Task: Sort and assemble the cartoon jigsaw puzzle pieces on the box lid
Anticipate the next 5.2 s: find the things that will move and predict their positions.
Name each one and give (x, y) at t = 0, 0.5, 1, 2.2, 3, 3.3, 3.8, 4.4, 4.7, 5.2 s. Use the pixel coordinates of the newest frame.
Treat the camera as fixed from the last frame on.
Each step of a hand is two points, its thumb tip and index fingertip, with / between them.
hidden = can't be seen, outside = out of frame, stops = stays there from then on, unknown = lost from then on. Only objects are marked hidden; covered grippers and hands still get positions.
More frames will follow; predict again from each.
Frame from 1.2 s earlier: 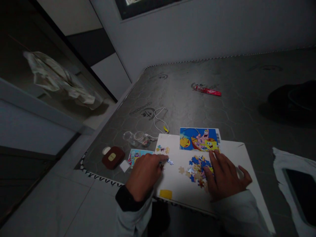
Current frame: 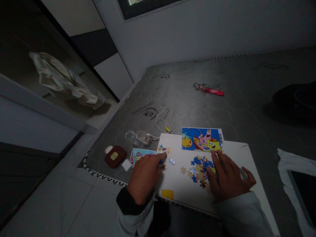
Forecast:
blue jigsaw piece: (172, 161) (172, 161) (173, 163) (164, 162) (164, 162) hidden hidden hidden hidden hidden
blue jigsaw piece with tan back: (184, 170) (184, 170) (184, 170) (184, 170) (184, 170) (184, 170) (181, 163) (178, 155) (176, 153) (175, 152)
left hand: (157, 166)/(166, 156) (161, 160)/(156, 158) (167, 158)/(162, 160) (156, 164)/(151, 166) (152, 165)/(149, 166) (169, 162)/(167, 159) (180, 165)/(181, 165) (173, 162)/(177, 163) (167, 162)/(175, 153) (178, 160)/(185, 150)

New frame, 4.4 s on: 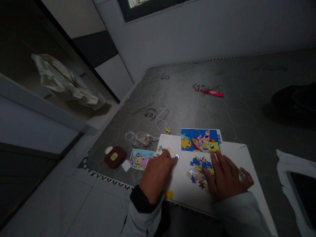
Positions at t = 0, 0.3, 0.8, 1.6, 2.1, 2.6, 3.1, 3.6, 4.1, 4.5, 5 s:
dark blue jigsaw piece: hidden hidden hidden hidden hidden hidden hidden (193, 167) (180, 167) (171, 169) hidden
left hand: (172, 163)/(176, 164) (166, 162)/(175, 154) (177, 160)/(184, 151) (195, 164)/(197, 163) (183, 163)/(186, 159) (173, 165)/(172, 166) (172, 163)/(174, 159) (194, 172)/(194, 169) (176, 166)/(176, 169) (171, 169)/(167, 171) (177, 167)/(175, 164)
right hand: (207, 167)/(214, 152) (208, 167)/(215, 152) (210, 166)/(214, 154) (205, 171)/(203, 159) (205, 172)/(203, 162) (204, 173)/(201, 165) (201, 176)/(198, 168) (208, 176)/(201, 170) (207, 176)/(201, 170) (206, 175)/(200, 170) (202, 176)/(199, 171)

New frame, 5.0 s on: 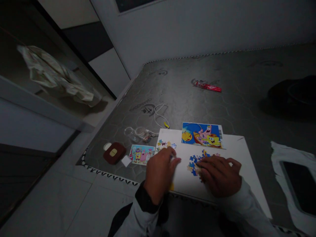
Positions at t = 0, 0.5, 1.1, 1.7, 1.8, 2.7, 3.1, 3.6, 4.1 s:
blue jigsaw piece: hidden (188, 164) (169, 165) hidden hidden hidden hidden hidden hidden
pale glossy jigsaw piece: hidden hidden (192, 164) (192, 164) (192, 163) (179, 155) (175, 152) stops
left hand: (178, 160)/(176, 157) (190, 168)/(188, 162) (166, 168)/(170, 161) (193, 169)/(190, 162) (192, 168)/(190, 162) (177, 157)/(174, 156) (179, 158)/(175, 156) (184, 166)/(184, 166) (174, 159)/(172, 157)
right hand: (202, 167)/(199, 163) (206, 166)/(200, 162) (205, 166)/(200, 163) (206, 166)/(200, 162) (206, 166)/(200, 162) (206, 165)/(201, 161) (206, 166)/(200, 161) (197, 172)/(194, 166) (191, 172)/(188, 164)

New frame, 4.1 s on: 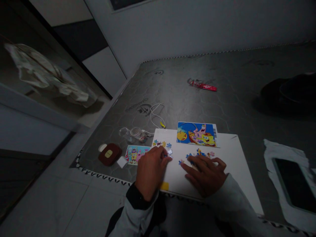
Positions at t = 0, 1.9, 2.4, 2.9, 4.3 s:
yellow and blue jigsaw piece: hidden (207, 173) (205, 178) (202, 175) (156, 170)
left hand: (169, 159)/(167, 157) (186, 177)/(185, 176) (192, 180)/(189, 177) (179, 180)/(177, 181) (148, 170)/(143, 175)
right hand: (186, 172)/(183, 164) (210, 172)/(216, 173) (208, 179)/(210, 178) (204, 173)/(208, 176) (160, 180)/(159, 173)

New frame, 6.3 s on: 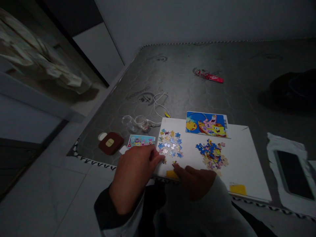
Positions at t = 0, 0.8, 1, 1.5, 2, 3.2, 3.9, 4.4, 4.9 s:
pink jigsaw piece: hidden hidden hidden hidden (210, 166) (182, 168) (175, 163) stops
left hand: (161, 156)/(155, 161) (167, 159)/(160, 163) (169, 158)/(163, 163) (170, 158)/(164, 162) (168, 157)/(163, 160) (167, 156)/(162, 159) (165, 155)/(161, 157) (165, 155)/(160, 158) (167, 155)/(162, 159)
right hand: (180, 171)/(175, 165) (207, 163)/(209, 163) (211, 165)/(213, 163) (211, 165)/(214, 163) (212, 164)/(216, 166) (183, 167)/(184, 169) (181, 163)/(179, 165) (180, 172)/(176, 165) (185, 173)/(181, 164)

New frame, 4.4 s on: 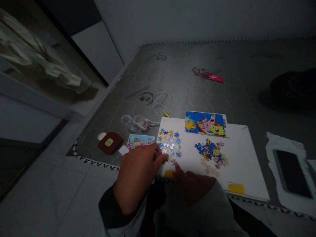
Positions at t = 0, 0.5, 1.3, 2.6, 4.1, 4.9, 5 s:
multicolored jigsaw piece: hidden hidden (195, 166) (175, 168) (156, 169) hidden hidden
yellow patterned jigsaw piece: hidden hidden hidden hidden (209, 171) (188, 168) (180, 171)
left hand: (164, 155)/(159, 158) (165, 155)/(160, 159) (167, 155)/(162, 158) (173, 165)/(173, 173) (155, 163)/(147, 169) (165, 155)/(161, 164) (170, 160)/(166, 170)
right hand: (179, 171)/(175, 165) (184, 173)/(180, 164) (200, 167)/(198, 166) (190, 173)/(179, 172) (211, 165)/(211, 163) (196, 169)/(191, 168) (195, 176)/(185, 175)

